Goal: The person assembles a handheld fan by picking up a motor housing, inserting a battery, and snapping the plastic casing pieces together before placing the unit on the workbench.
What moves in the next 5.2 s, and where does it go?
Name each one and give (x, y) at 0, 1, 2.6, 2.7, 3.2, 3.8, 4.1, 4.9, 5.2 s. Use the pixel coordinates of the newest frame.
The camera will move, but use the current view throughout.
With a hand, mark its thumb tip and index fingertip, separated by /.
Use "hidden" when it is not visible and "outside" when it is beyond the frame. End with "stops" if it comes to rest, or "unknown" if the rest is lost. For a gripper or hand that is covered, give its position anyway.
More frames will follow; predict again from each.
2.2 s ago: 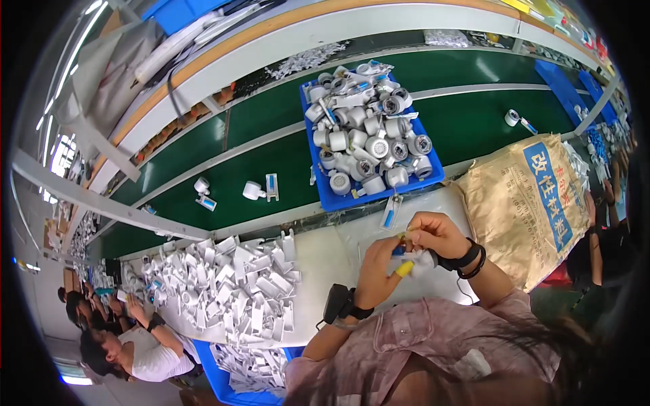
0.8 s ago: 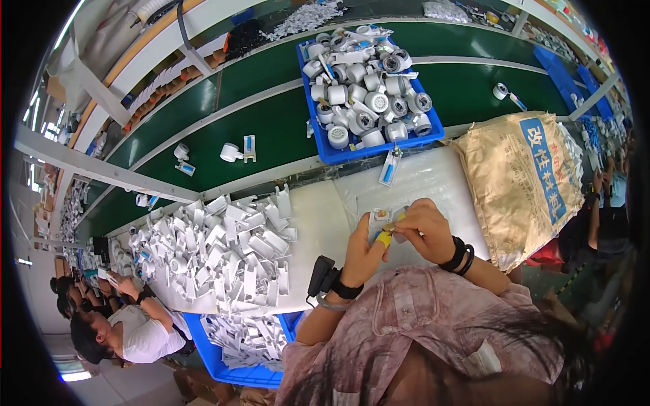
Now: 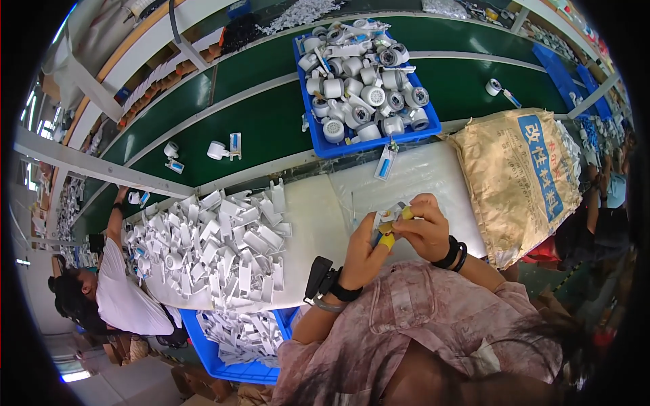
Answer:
white handheld fan with open handle and blue battery: (394, 219) (389, 216) (280, 129) (276, 132) (248, 122) stops
white handheld fan with grey rim and blue battery: (500, 90) (500, 90) (478, 94) (478, 93) (464, 95) (394, 238) (377, 238) (371, 255) (370, 233)
left hand: (385, 240)/(388, 216) (382, 229)/(388, 218) (259, 143)/(256, 142) (252, 146)/(239, 144) (397, 176)/(380, 145) (397, 239)/(394, 219) (383, 238)/(386, 228) (351, 234)/(358, 218) (352, 236)/(355, 219)
right hand: (396, 232)/(396, 224) (394, 227)/(393, 221) (488, 103)/(489, 98) (484, 100)/(488, 100) (478, 92)/(470, 91) (406, 210)/(402, 206) (406, 214)/(399, 213) (390, 257)/(387, 254) (386, 233)/(387, 229)

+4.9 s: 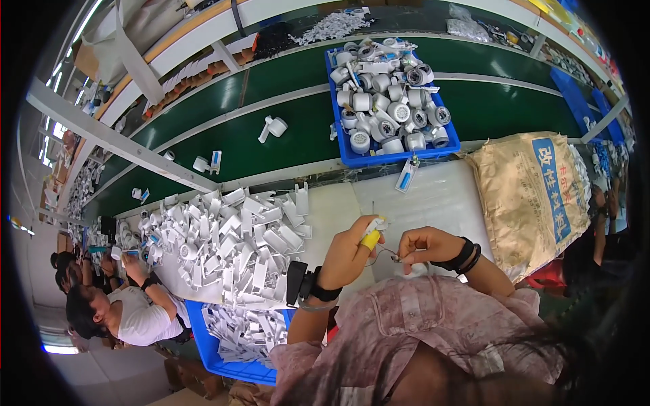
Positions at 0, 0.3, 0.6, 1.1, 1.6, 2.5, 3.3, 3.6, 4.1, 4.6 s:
white handheld fan with grey rim and blue battery: (394, 250) (393, 232) (394, 231) (397, 235) (398, 233) (396, 233) (397, 232) (394, 234) (385, 230) (395, 226)
left hand: (372, 236)/(380, 221) (373, 238)/(377, 223) (384, 248)/(386, 226) (389, 252)/(394, 232) (389, 250)/(393, 232) (390, 246)/(394, 236) (394, 251)/(397, 232) (394, 249)/(398, 239) (377, 238)/(386, 231) (372, 235)/(378, 220)
right hand: (407, 261)/(405, 258) (404, 239)/(406, 235) (404, 239)/(404, 234) (403, 244)/(404, 239) (402, 241)/(403, 236) (403, 244)/(403, 241) (401, 248)/(402, 241) (398, 249)/(401, 243) (400, 251)/(396, 220) (420, 223)/(407, 207)

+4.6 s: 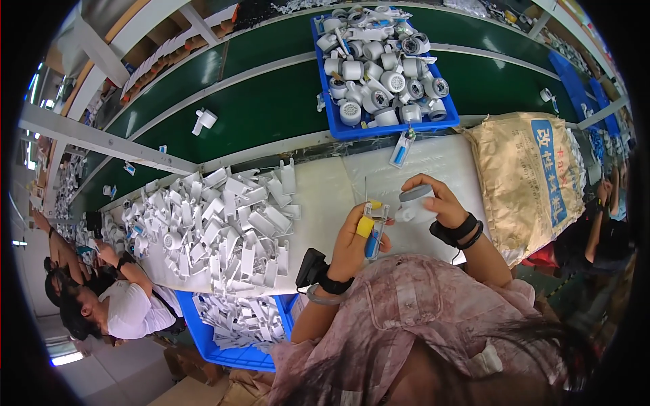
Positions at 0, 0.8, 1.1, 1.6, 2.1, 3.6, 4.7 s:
white handheld fan with grey rim and blue battery: (396, 211) (387, 218) (386, 217) (375, 217) (341, 209) (279, 225) (303, 215)
white plastic handle cover: hidden hidden hidden hidden hidden (318, 189) (330, 219)
left hand: (368, 218)/(374, 201) (371, 219)/(390, 217) (370, 217)/(390, 212) (377, 205)/(377, 192) (337, 197)/(338, 184) (267, 220)/(264, 212) (299, 210)/(289, 197)
right hand: (421, 205)/(405, 187) (363, 182)/(400, 187) (351, 187)/(394, 190) (345, 187)/(377, 194) (381, 210)/(368, 210) (311, 194)/(317, 197) (332, 242)/(327, 203)

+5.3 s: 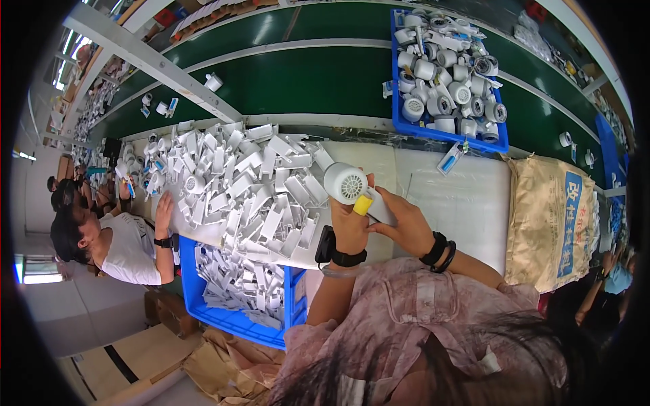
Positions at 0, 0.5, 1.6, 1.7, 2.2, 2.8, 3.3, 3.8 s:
white handheld fan with grey rim and blue battery: (356, 192) (359, 193) (357, 188) (358, 188) (354, 191) (353, 192) (364, 185) (339, 108)
white plastic handle cover: (380, 206) (382, 212) (383, 212) (384, 210) (382, 212) (381, 215) (390, 211) (348, 139)
left hand: (360, 194)/(353, 173) (364, 196)/(347, 172) (359, 192)/(341, 171) (363, 193)/(344, 172) (359, 194)/(338, 174) (356, 193)/(337, 170) (383, 196)/(382, 176) (345, 114)/(348, 110)
right hand: (371, 231)/(378, 186) (387, 217)/(377, 216) (384, 233)/(390, 202) (384, 235)/(392, 203) (382, 236)/(389, 208) (391, 221)/(381, 226) (395, 228)/(394, 223) (466, 193)/(462, 186)

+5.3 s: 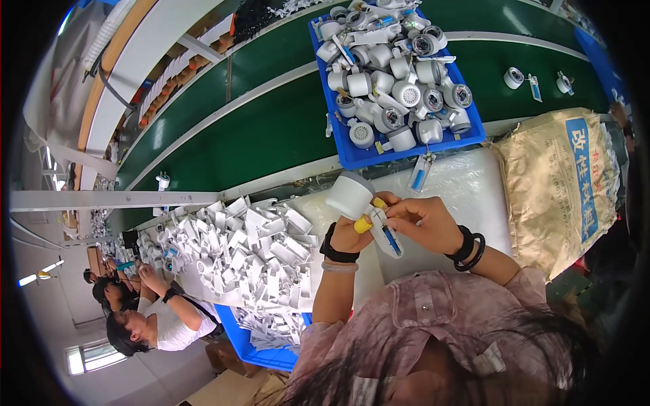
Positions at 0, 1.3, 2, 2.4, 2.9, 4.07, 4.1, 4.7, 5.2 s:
white handheld fan with grey rim and blue battery: (364, 208) (359, 237) (357, 239) (356, 235) (352, 231) (362, 239) (361, 239) (351, 238) (352, 248)
white plastic handle cover: (383, 235) (382, 260) (379, 259) (377, 256) (374, 248) (381, 262) (380, 262) (377, 257) (382, 257)
left hand: (366, 218)/(382, 200) (369, 239)/(378, 220) (374, 241)/(378, 223) (369, 242)/(377, 224) (363, 234)/(367, 217) (373, 242)/(373, 221) (372, 241)/(373, 221) (363, 241)/(364, 218) (361, 243)/(364, 219)
right hand: (393, 225)/(389, 216) (389, 245)/(387, 236) (385, 244)/(388, 240) (387, 246)/(390, 241) (378, 252)/(377, 227) (385, 241)/(391, 240) (385, 241)/(391, 239) (387, 246)/(378, 240) (385, 260)/(374, 238)

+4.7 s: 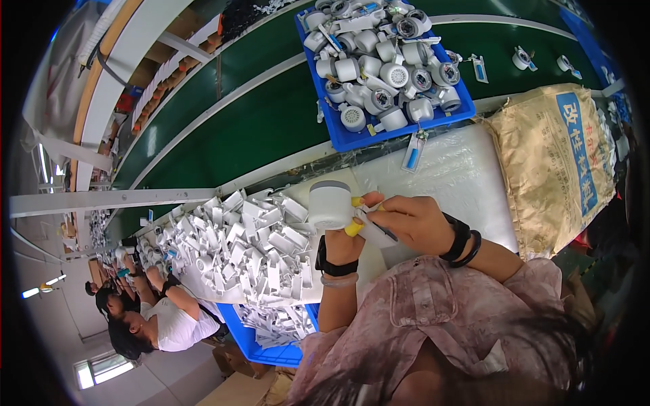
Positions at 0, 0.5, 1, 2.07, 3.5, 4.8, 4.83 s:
white handheld fan with grey rim and blue battery: (346, 212) (348, 222) (343, 223) (324, 193) (242, 154) stops
white plastic handle cover: (375, 230) (381, 230) (375, 230) (350, 211) (250, 166) stops
white fan motor housing with wired battery handle: (466, 65) (466, 65) (466, 65) (466, 65) (480, 134) (438, 283) (438, 282)
left hand: (360, 220)/(360, 197) (358, 222)/(359, 198) (354, 226)/(353, 199) (326, 192)/(332, 174) (436, 201)/(429, 172) (401, 244)/(410, 227) (404, 244)/(412, 228)
right hand: (385, 223)/(375, 217) (384, 238)/(371, 215) (380, 224)/(372, 212) (371, 222)/(377, 213) (503, 130)/(499, 125) (436, 264)/(433, 263) (436, 262)/(433, 260)

